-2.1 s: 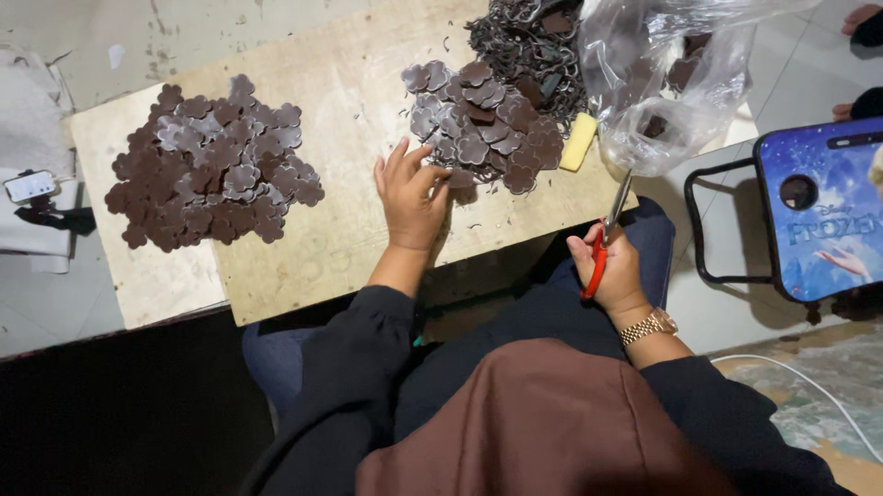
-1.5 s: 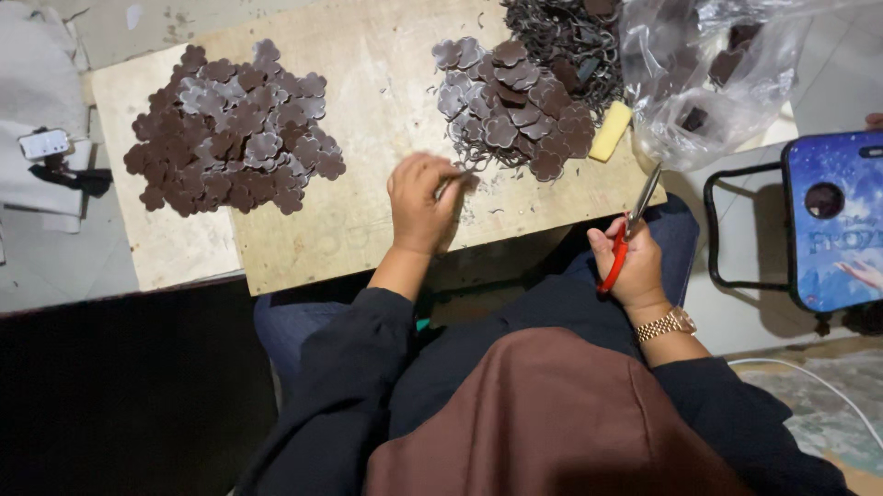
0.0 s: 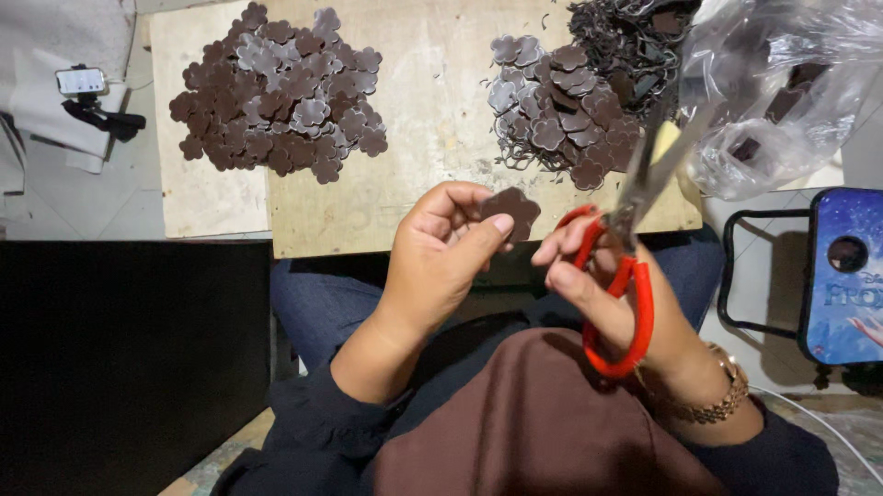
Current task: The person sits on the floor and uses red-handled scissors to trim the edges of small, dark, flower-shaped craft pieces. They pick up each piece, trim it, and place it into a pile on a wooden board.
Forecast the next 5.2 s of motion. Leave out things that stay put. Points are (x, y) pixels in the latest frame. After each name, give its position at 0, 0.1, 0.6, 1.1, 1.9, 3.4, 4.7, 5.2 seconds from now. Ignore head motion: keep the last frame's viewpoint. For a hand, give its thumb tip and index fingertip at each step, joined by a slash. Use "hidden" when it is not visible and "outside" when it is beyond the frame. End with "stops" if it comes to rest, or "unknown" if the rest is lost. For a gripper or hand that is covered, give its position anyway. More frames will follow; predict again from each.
red-handled scissors: (621, 231) (594, 247) (553, 265) (543, 264) (544, 267) (547, 271) (544, 263) (542, 264)
dark brown flower-shaped piece: (510, 214) (510, 204) (520, 202) (506, 205) (504, 208) (521, 234) (509, 221) (496, 216)
left hand: (502, 222)/(495, 203) (502, 216)/(494, 194) (516, 208)/(502, 203) (505, 213)/(492, 208) (502, 213)/(489, 208) (514, 236)/(510, 240) (502, 221)/(497, 226) (493, 217)/(490, 220)
right hand: (557, 275)/(566, 249) (546, 293)/(545, 267) (544, 316)/(519, 288) (544, 303)/(518, 295) (549, 294)/(532, 304) (564, 306)/(512, 307) (550, 285)/(529, 300) (550, 286)/(530, 305)

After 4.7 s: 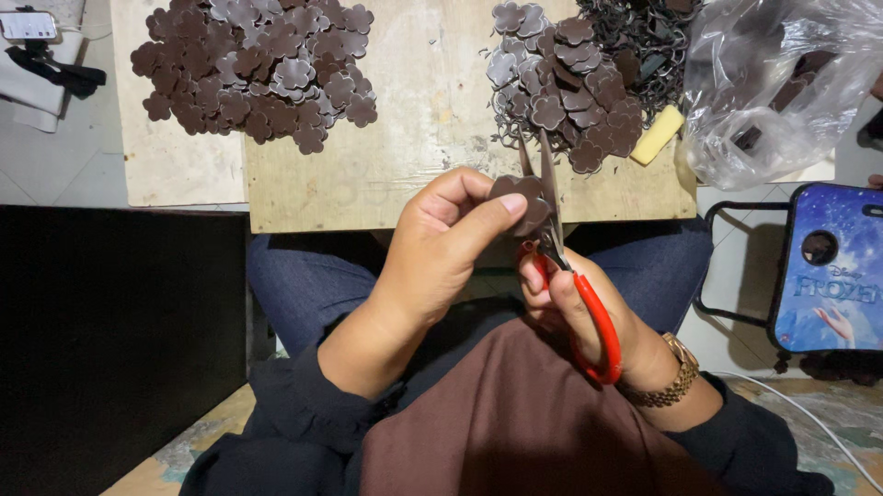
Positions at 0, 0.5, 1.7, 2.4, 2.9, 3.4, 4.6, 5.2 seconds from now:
red-handled scissors: (555, 251) (552, 252) (544, 258) (535, 270) (533, 267) (536, 271) (547, 274) (548, 263)
dark brown flower-shaped piece: (520, 204) (507, 198) (496, 198) (491, 210) (489, 208) (498, 219) (521, 237) (526, 225)
left hand: (513, 203)/(507, 209) (503, 198)/(500, 201) (501, 209)/(502, 205) (500, 220)/(487, 198) (496, 216)/(482, 195) (501, 225)/(487, 223) (517, 232)/(516, 232) (516, 221)/(510, 225)
right hand: (563, 276)/(535, 289) (562, 277)/(534, 294) (562, 298)/(511, 291) (548, 311)/(508, 298) (540, 289)/(519, 305) (550, 299)/(494, 282) (571, 306)/(503, 298) (556, 283)/(520, 291)

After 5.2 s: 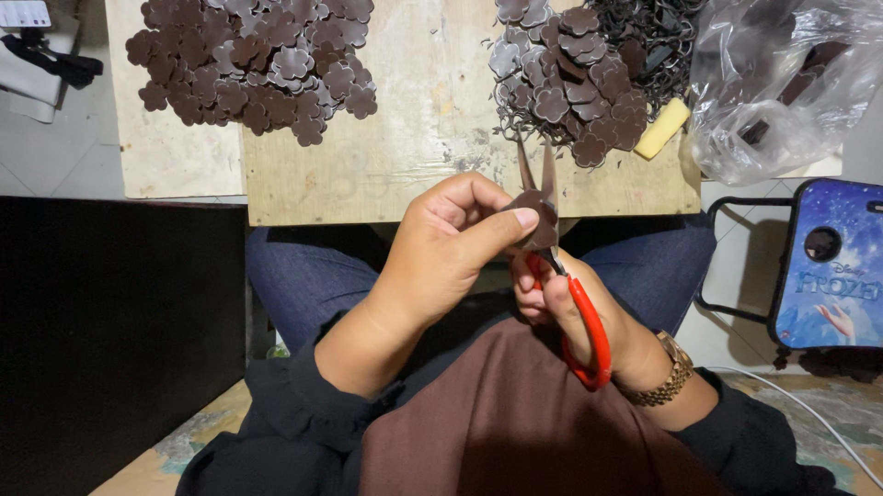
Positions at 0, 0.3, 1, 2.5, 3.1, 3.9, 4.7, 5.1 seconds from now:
red-handled scissors: (552, 259) (546, 258) (541, 257) (545, 246) (532, 253) stops
dark brown flower-shaped piece: (530, 220) (513, 222) (499, 218) (491, 195) stops
left hand: (520, 217)/(513, 220) (510, 216)/(506, 212) (498, 208)/(494, 201) (501, 201)/(502, 191) (499, 212)/(486, 181) (500, 208)/(491, 181) (497, 208)/(485, 189) (499, 206)/(487, 193)
right hand: (560, 280)/(523, 288) (555, 284)/(529, 294) (550, 285)/(529, 297) (552, 277)/(523, 283) (548, 301)/(495, 264) (546, 280)/(520, 295) (543, 288)/(517, 295) (543, 290)/(514, 296)

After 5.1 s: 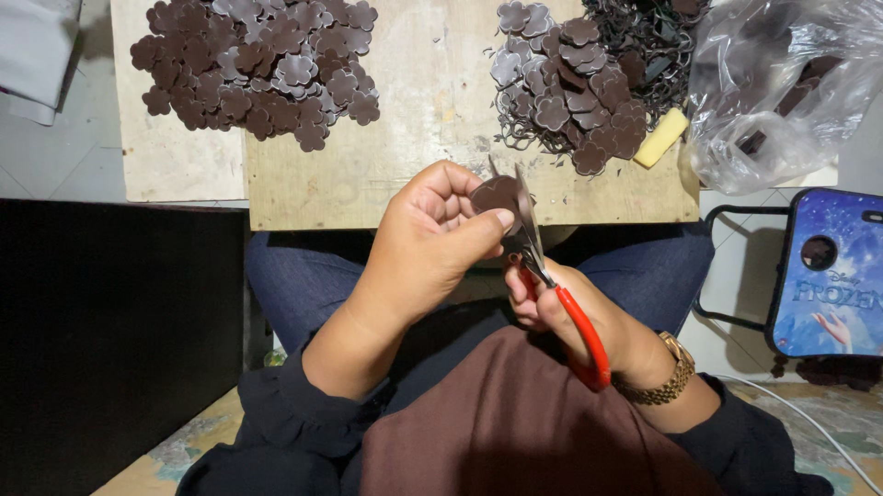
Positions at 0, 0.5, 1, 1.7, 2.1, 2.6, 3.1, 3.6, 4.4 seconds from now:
dark brown flower-shaped piece: (497, 203) (500, 209) (509, 224) (520, 223) (525, 221) (526, 220) (521, 218) (521, 212) (492, 208)
left hand: (503, 214)/(491, 200) (504, 220)/(493, 203) (512, 234)/(506, 229) (520, 228)/(512, 231) (523, 225)/(509, 231) (525, 223)/(514, 231) (517, 216)/(514, 230) (516, 208)/(515, 220) (497, 205)/(496, 211)
right hand: (547, 297)/(517, 303) (546, 290)/(507, 291) (567, 309)/(501, 298) (579, 311)/(504, 299) (562, 287)/(517, 296) (558, 282)/(525, 293) (563, 298)/(513, 293) (556, 277)/(524, 296) (550, 283)/(531, 301)

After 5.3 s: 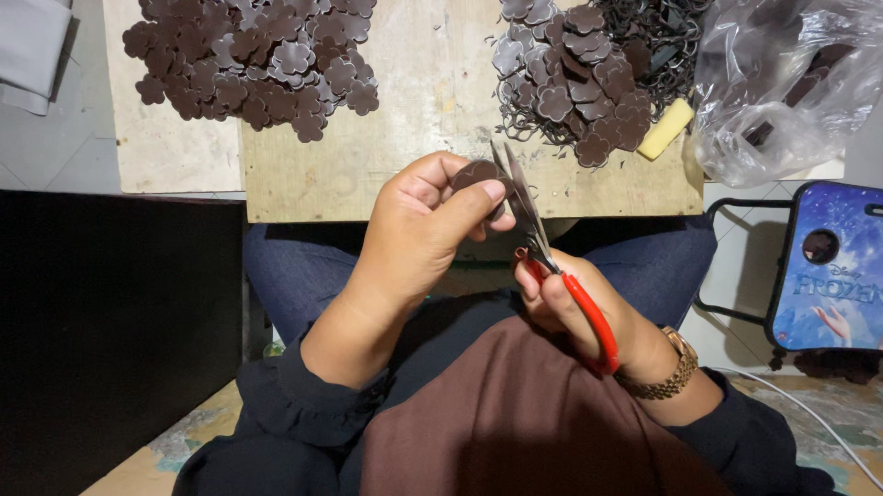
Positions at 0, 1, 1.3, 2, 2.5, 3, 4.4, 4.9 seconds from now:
dark brown flower-shaped piece: (479, 187) (487, 183) (495, 196) (493, 203) (498, 197) (492, 200) (502, 202) (518, 216)
left hand: (490, 186)/(492, 187) (495, 194)/(497, 192) (499, 206)/(503, 212) (497, 212)/(501, 218) (490, 205)/(490, 213) (486, 206)/(483, 220) (501, 210)/(498, 200) (513, 223)/(512, 220)
right hand: (551, 278)/(532, 295) (553, 274)/(529, 289) (559, 295)/(511, 288) (552, 288)/(525, 296) (560, 289)/(529, 297) (556, 290)/(526, 297) (560, 289)/(507, 284) (580, 307)/(503, 287)

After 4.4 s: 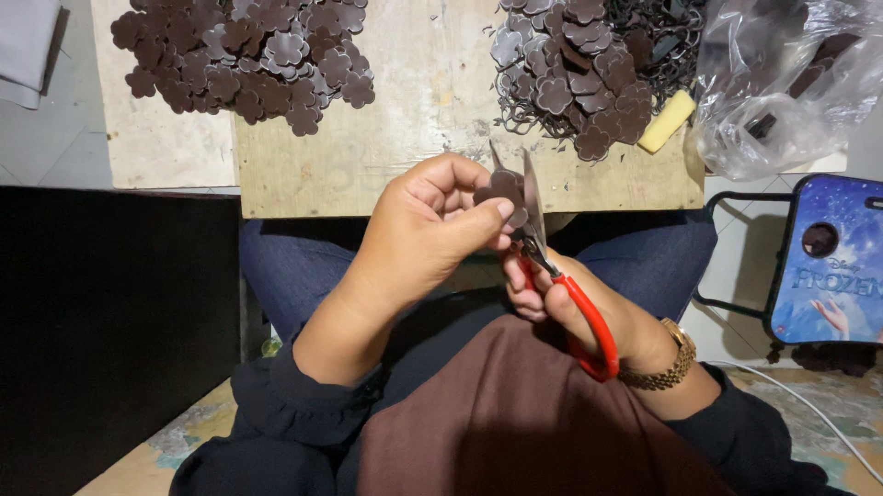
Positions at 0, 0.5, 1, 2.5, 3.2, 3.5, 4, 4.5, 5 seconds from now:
dark brown flower-shaped piece: (501, 198) (517, 212) (512, 208) (514, 212) (495, 203) (475, 187) (490, 197) stops
left hand: (500, 207)/(497, 196) (512, 219)/(511, 217) (507, 218)/(506, 213) (509, 214)/(508, 212) (495, 208)/(495, 198) (480, 191)/(482, 184) (496, 202)/(493, 203) stops
right hand: (561, 288)/(506, 282) (581, 307)/(501, 285) (573, 294)/(500, 270) (558, 272)/(520, 283) (548, 270)/(531, 291) (553, 264)/(515, 278) (547, 285)/(503, 280) (540, 273)/(516, 288) (546, 283)/(508, 286)

